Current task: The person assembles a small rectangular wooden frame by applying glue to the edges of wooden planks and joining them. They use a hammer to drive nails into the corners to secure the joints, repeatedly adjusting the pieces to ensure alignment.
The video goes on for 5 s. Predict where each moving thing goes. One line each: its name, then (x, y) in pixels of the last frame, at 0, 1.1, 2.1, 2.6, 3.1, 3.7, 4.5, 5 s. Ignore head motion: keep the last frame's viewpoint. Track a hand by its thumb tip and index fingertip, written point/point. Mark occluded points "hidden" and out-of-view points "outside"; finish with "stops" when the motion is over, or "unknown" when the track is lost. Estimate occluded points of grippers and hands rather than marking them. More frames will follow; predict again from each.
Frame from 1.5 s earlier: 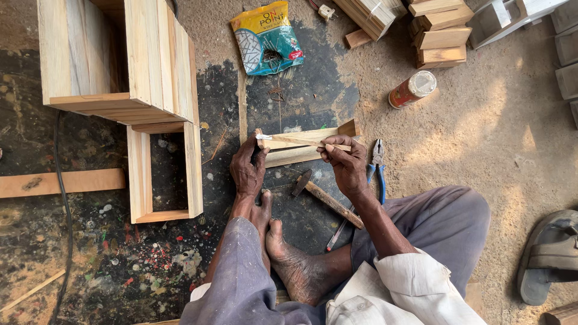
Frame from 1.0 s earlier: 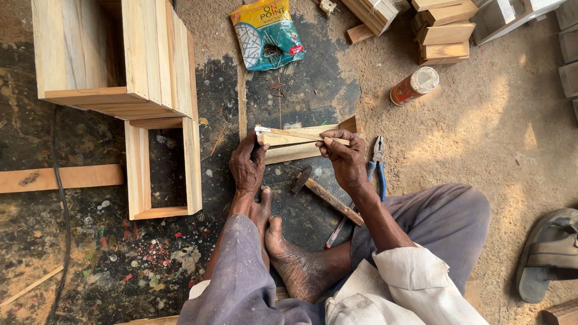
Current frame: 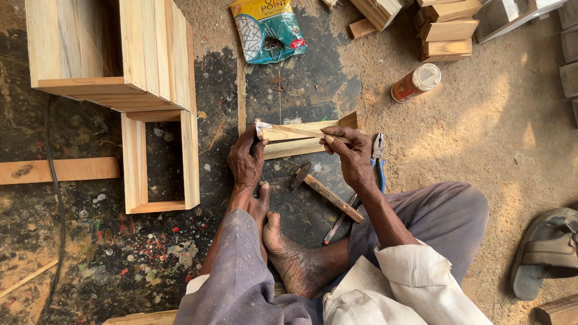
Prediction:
thin wooden glue stick: (303, 132) (300, 135) (300, 132) (299, 143) (405, 113) (431, 87) (436, 87) (443, 103)
U-shaped wooden frame with short end pieces: (309, 128) (309, 129) (309, 129) (306, 130) (291, 132) (276, 136) stops
left hand: (267, 134)/(258, 118) (268, 134)/(259, 117) (268, 134)/(257, 118) (265, 135)/(258, 119) (255, 139)/(250, 128) (244, 142)/(238, 130) stops
right hand: (325, 131)/(320, 124) (315, 140)/(315, 132) (315, 136)/(314, 129) (319, 150)/(317, 142) (430, 137)/(430, 129) (447, 87)/(439, 89) (448, 87)/(448, 93) (468, 110)/(466, 107)

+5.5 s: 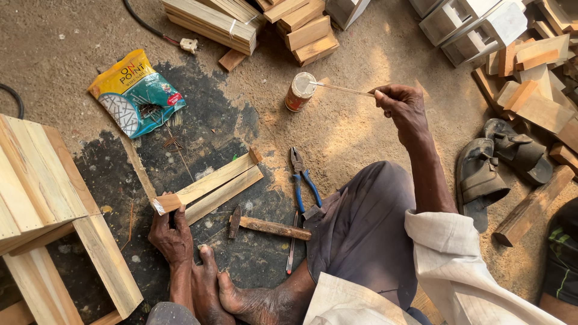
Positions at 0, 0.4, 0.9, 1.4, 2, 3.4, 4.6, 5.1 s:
thin wooden glue stick: (350, 90) (306, 137) (294, 145) (289, 140) (289, 142) (305, 82) (314, 86) (314, 86)
pale wooden plank: (223, 194) (223, 194) (223, 194) (223, 194) (223, 194) (223, 194) (217, 203) (197, 189)
U-shaped wooden frame with short end pieces: (211, 181) (214, 178) (216, 179) (215, 179) (215, 179) (211, 183) (197, 186) (197, 186)
left hand: (181, 203)/(170, 194) (183, 201)/(173, 192) (183, 201)/(174, 193) (182, 203)/(174, 194) (183, 204)/(173, 195) (179, 207)/(169, 199) (178, 239)/(173, 222) (138, 230)/(132, 213)
right hand: (375, 94)/(372, 94) (332, 136)/(328, 131) (320, 139)/(317, 135) (321, 136)/(318, 132) (321, 138)/(317, 133) (326, 92)/(333, 75) (254, 197)/(250, 181) (249, 181)/(243, 164)

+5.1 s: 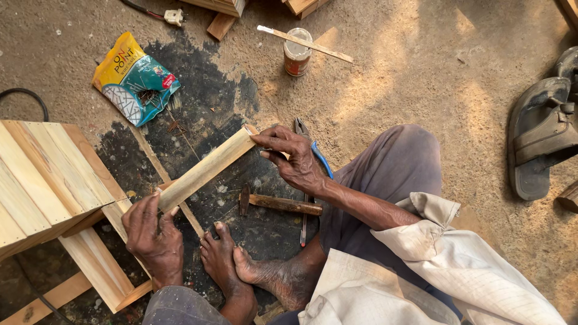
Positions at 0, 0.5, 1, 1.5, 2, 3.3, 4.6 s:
pale wooden plank: (205, 170) (204, 168) (212, 160) (171, 194) (169, 196) (188, 182) (194, 178)
U-shaped wooden frame with short end pieces: (165, 185) (165, 185) (250, 137) (234, 155) (229, 162) hidden hidden
left hand: (168, 206)/(158, 193) (168, 205)/(156, 188) (217, 186)/(193, 159) (238, 165)/(222, 140) (231, 167)/(221, 145) (246, 155)/(236, 134) (253, 150)/(240, 130)
right hand: (262, 155)/(251, 138) (261, 156)/(250, 138) (253, 148)/(238, 119) (244, 158)/(226, 143) (244, 160)/(224, 144) (279, 163)/(243, 138) (269, 152)/(241, 124)

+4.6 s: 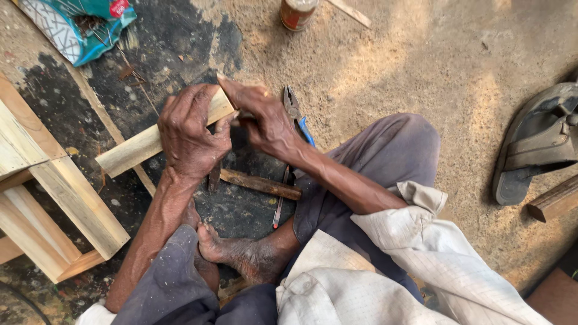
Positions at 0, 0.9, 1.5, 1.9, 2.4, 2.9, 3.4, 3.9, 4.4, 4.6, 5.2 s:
hammer with wooden handle: (253, 182) (238, 173) (253, 173) (268, 163) (274, 114) (260, 120) (257, 116) (260, 118) (266, 118) (267, 113) (261, 117)
pale wooden plank: (155, 139) (165, 129) (179, 122) (180, 122) (176, 124) (172, 126) (174, 124) (175, 124) (178, 123) stops
U-shaped wooden frame with short end pieces: hidden (246, 104) (257, 96) (259, 95) hidden hidden hidden hidden hidden hidden hidden
left hand: (230, 112)/(216, 87) (241, 107)/(225, 75) (257, 100)/(239, 72) (255, 100)/(239, 70) (251, 95)/(234, 73) (236, 99)/(231, 76) (237, 101)/(231, 78) (244, 96)/(235, 81) (245, 91)/(235, 75) (242, 95)/(234, 74) (241, 94)/(235, 73)
right hand: (249, 116)/(218, 79) (258, 197)/(243, 163) (266, 189)/(267, 166) (289, 186)/(281, 154) (305, 144)/(294, 113) (297, 145)/(284, 122) (300, 143)/(280, 117) (305, 135)/(287, 117) stops

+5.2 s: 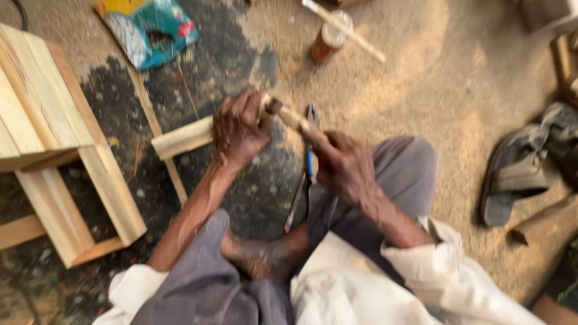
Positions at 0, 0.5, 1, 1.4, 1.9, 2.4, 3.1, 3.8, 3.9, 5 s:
hammer with wooden handle: (296, 122) (316, 138) (286, 181) stops
pale wooden plank: (206, 131) (210, 128) (229, 125) (220, 135) (200, 136) (155, 159) (158, 160) (160, 161) (160, 161) (170, 147)
U-shaped wooden frame with short end pieces: hidden (274, 118) (243, 119) (218, 120) (233, 123) (238, 137) (234, 140) (233, 139) (233, 139) (240, 120)
left hand: (263, 113)/(260, 94) (273, 119)/(266, 87) (212, 157)/(213, 142) (186, 142)/(191, 133) (198, 134)/(203, 120) (237, 154)/(226, 122) (230, 150)/(224, 124) (234, 148)/(223, 124) (233, 148)/(222, 124) (237, 134)/(228, 113)
right hand: (320, 149)/(309, 129) (325, 167)/(330, 135) (302, 166)/(298, 135) (265, 149)/(264, 118) (255, 150)/(259, 107) (225, 150)/(221, 123) (218, 151)/(222, 135) (214, 148)/(224, 136) (214, 149)/(224, 134) (242, 158)/(236, 124)

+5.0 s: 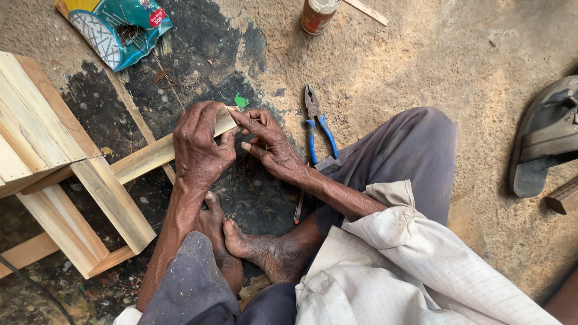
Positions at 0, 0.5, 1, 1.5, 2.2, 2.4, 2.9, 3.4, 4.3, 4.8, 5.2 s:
hammer with wooden handle: (289, 173) (289, 173) (289, 173) (289, 173) (289, 173) (289, 173) (289, 173) (282, 158) (280, 141) (280, 138) (285, 133)
pale wooden plank: (166, 148) (158, 152) (150, 157) (146, 158) (139, 164) (138, 163) (164, 149) (177, 140) (182, 136) stops
U-shaped wooden frame with short end pieces: (235, 110) (231, 115) (226, 118) (224, 118) (212, 129) (211, 130) (236, 115) (213, 129) (170, 156) stops
left hand: (234, 125)/(221, 104) (228, 128)/(215, 106) (220, 133)/(209, 109) (215, 133)/(207, 111) (212, 138)/(200, 116) (208, 139)/(200, 117) (227, 127)/(221, 104) (248, 112)/(238, 94) (242, 110)/(238, 93) (245, 112)/(238, 90) (246, 107)/(242, 89)
right hand: (244, 150)/(232, 115) (262, 146)/(229, 115) (251, 149)/(234, 121) (235, 150)/(227, 118) (216, 139)/(202, 117) (216, 141)/(203, 116) (270, 142)/(259, 110) (284, 167)/(283, 134) (278, 148)/(291, 110) (281, 147)/(293, 107) (287, 143)/(301, 101)

